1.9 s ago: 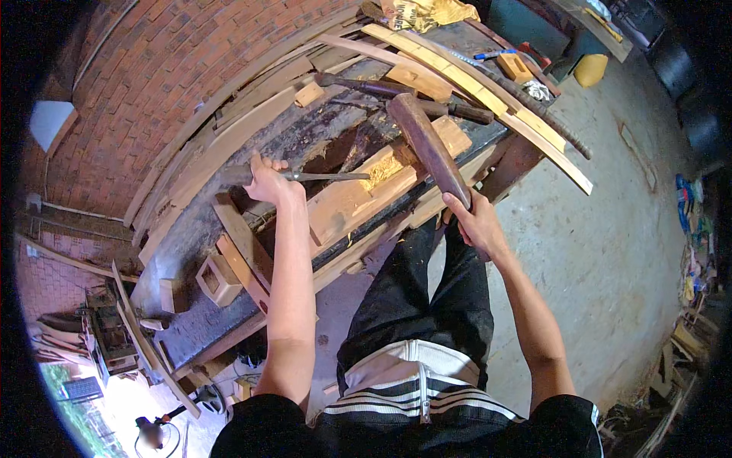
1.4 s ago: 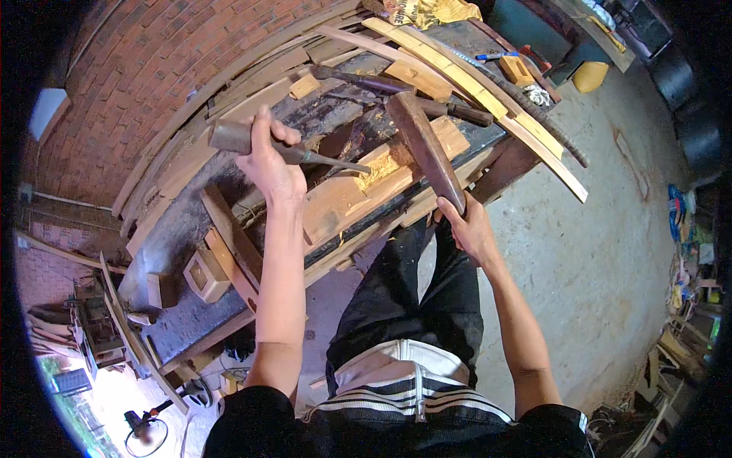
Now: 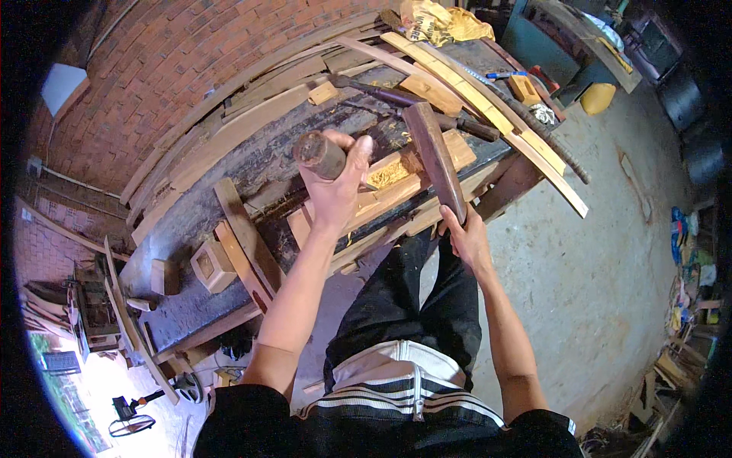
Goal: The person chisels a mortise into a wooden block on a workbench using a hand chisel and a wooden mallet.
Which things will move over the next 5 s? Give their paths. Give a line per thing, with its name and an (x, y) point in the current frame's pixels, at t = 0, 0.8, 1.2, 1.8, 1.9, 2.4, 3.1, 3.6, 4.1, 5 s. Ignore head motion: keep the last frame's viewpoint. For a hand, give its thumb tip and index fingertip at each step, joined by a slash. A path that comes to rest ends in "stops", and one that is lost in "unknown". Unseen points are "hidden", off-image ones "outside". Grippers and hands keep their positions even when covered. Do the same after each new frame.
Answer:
wooden-handled chisel: (329, 160) (341, 167) (353, 174) (297, 177) (302, 168) (333, 153) (432, 175) (452, 204) (372, 156) (438, 196)
dark wooden club mallet: (437, 165) (441, 160) (357, 137) (440, 173) (439, 174) (439, 175) (456, 195) (510, 171) (478, 168) (463, 166)
left hand: (366, 142)/(352, 148) (375, 166)/(360, 169) (381, 166)/(374, 162) (294, 149)/(289, 152) (285, 147)/(286, 147) (349, 132)/(340, 130) (455, 175)/(448, 165) (477, 207)/(472, 195) (407, 140)/(394, 150) (454, 202)/(452, 189)
right hand: (445, 208)/(451, 218) (449, 201)/(452, 214) (427, 209)/(465, 188) (449, 213)/(454, 227) (449, 214)/(453, 227) (448, 215)/(453, 227) (462, 209)/(458, 226) (520, 256)/(518, 247) (483, 212)/(478, 229) (476, 204)/(465, 224)

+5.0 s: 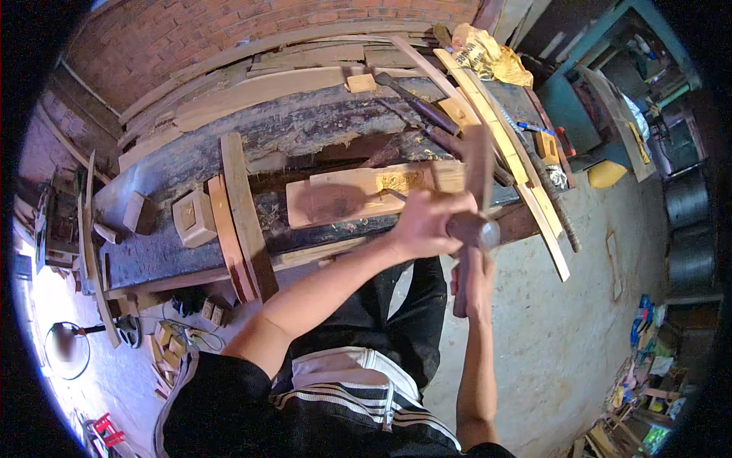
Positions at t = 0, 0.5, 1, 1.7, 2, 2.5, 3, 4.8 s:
wooden-handled chisel: (452, 222) (451, 217) (366, 141) (355, 126) (378, 102) (398, 100) (406, 105) (361, 121)
dark wooden club mallet: (477, 200) (556, 209) (469, 198) (456, 197) (454, 193) (469, 192) (466, 62) (452, 189)
left hand: (464, 233)/(467, 220) (470, 230)/(470, 212) (409, 136)/(400, 141) (373, 98)/(361, 99) (398, 83)/(386, 80) (419, 84)/(408, 88) (428, 98)/(418, 90) (378, 95)/(367, 94)
right hand: (478, 240)/(460, 255) (530, 297)/(511, 286) (470, 235)/(461, 247) (456, 233)/(451, 246) (454, 232)/(451, 244) (473, 218)/(462, 237) (493, 103)/(517, 104) (452, 234)/(452, 244)

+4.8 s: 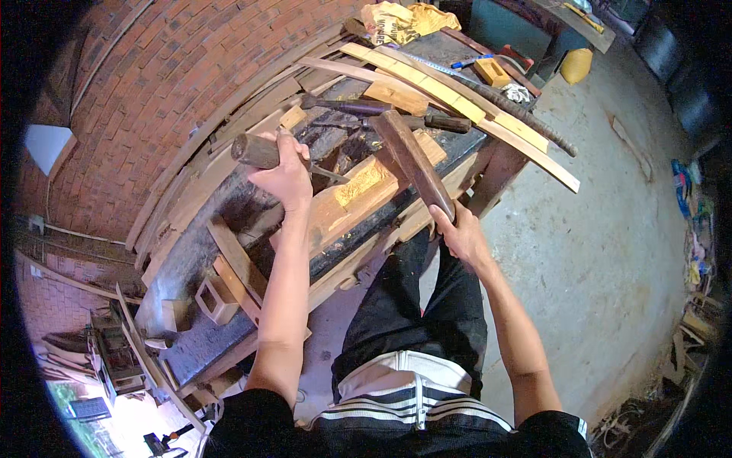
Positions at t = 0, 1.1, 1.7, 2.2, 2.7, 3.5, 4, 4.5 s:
wooden-handled chisel: (284, 160) (318, 134) (273, 173) (275, 168) (292, 136) (279, 156) (271, 166) (277, 149)
dark wooden club mallet: (415, 166) (303, 93) (406, 164) (407, 162) (411, 167) (404, 149) (410, 167) (407, 164)
left hand: (285, 132)/(275, 137) (333, 120)/(317, 114) (261, 150)/(253, 158) (260, 144)/(256, 152) (290, 108)/(283, 116) (279, 130)/(276, 139) (267, 139)/(258, 147) (280, 121)/(272, 129)
right hand: (434, 207)/(446, 215) (364, 147)/(412, 116) (427, 208)/(448, 199) (424, 209)/(446, 202) (421, 200)/(435, 204) (425, 184)/(441, 192) (424, 199)/(440, 207) (423, 201)/(435, 207)

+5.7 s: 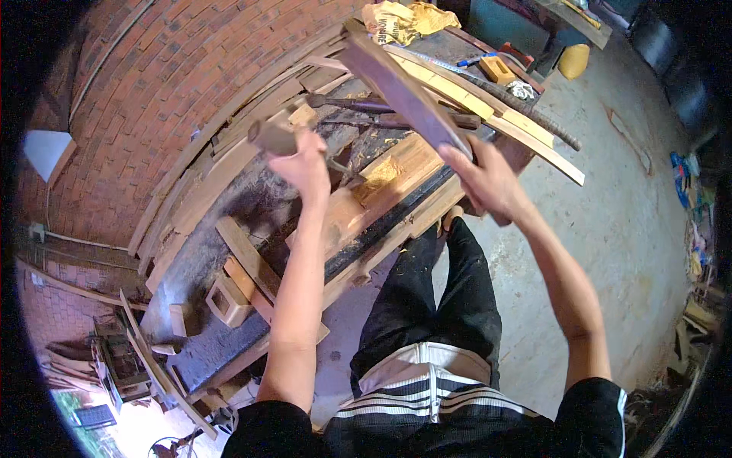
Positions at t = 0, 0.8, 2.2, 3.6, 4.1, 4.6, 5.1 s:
wooden-handled chisel: (299, 149) (318, 127) (281, 167) (333, 143) (321, 149) (280, 194) (310, 180)
dark wooden club mallet: (414, 105) (432, 163) (437, 167) (432, 86) (433, 129) (434, 174) (434, 175)
left hand: (304, 124)/(303, 128) (327, 97)/(322, 108) (271, 140)/(266, 148) (349, 128)/(334, 125) (335, 130)/(324, 135) (265, 173)/(249, 180) (335, 163)/(298, 159)
right hand: (445, 152)/(458, 158) (445, 204)/(459, 197) (449, 205)/(458, 212) (457, 155)/(456, 157) (457, 184)/(463, 186) (450, 213)/(454, 221) (449, 213)/(458, 224)

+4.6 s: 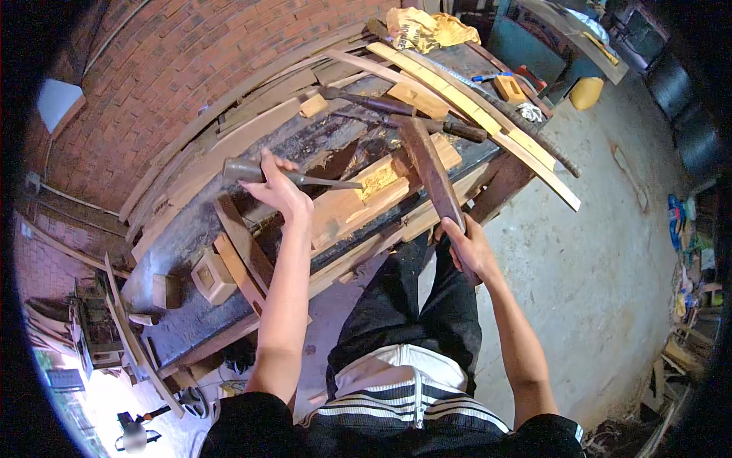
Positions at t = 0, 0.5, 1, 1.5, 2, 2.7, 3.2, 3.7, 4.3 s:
wooden-handled chisel: (281, 176) (316, 165) (321, 153) (432, 193) (417, 183) (317, 136) (415, 156) (416, 165) (369, 141)
dark wooden club mallet: (435, 180) (435, 180) (436, 179) (593, 121) (476, 146) (470, 186) (495, 107) (493, 115) (487, 162)
left hand: (269, 152)/(253, 157) (343, 151)/(307, 142) (346, 135)/(334, 140) (456, 194)/(447, 170) (437, 184)/(424, 161) (336, 114)/(332, 123) (433, 148)/(416, 134) (446, 156)/(424, 143) (389, 125)/(374, 120)
right hand: (446, 219)/(448, 229) (445, 219)/(451, 231) (446, 220)/(449, 226) (559, 213)/(531, 208) (502, 245)/(504, 226) (480, 245)/(479, 255) (511, 218)/(507, 201) (519, 218)/(515, 201) (495, 229)/(491, 240)

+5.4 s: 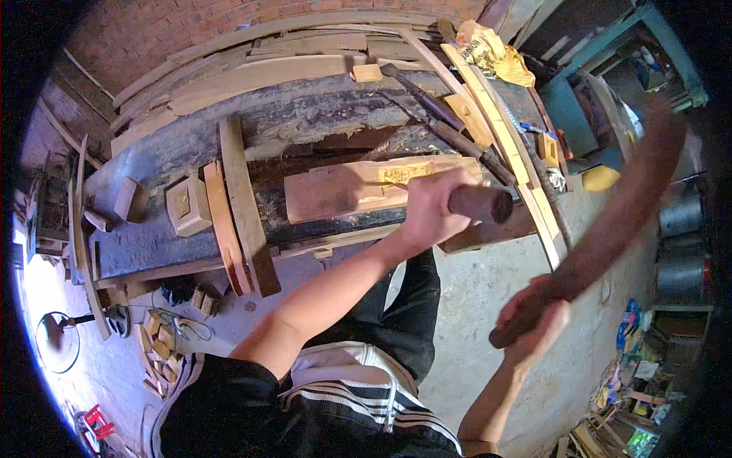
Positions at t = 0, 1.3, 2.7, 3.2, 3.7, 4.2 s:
wooden-handled chisel: (455, 199) (397, 116) (462, 212) (454, 196) (392, 112) (408, 122)
dark wooden club mallet: (614, 223) (500, 224) (568, 198) (530, 214) (522, 231) (518, 229)
left hand: (480, 200)/(472, 185) (435, 109)/(421, 116) (476, 214)/(473, 200) (473, 208)/(468, 188) (434, 95)/(424, 108) (450, 112)/(438, 115)
right hand: (561, 303)/(532, 283) (484, 293)/(477, 291) (533, 297)/(525, 285) (505, 287)/(495, 290) (503, 295)/(488, 299) (498, 292)/(483, 298)

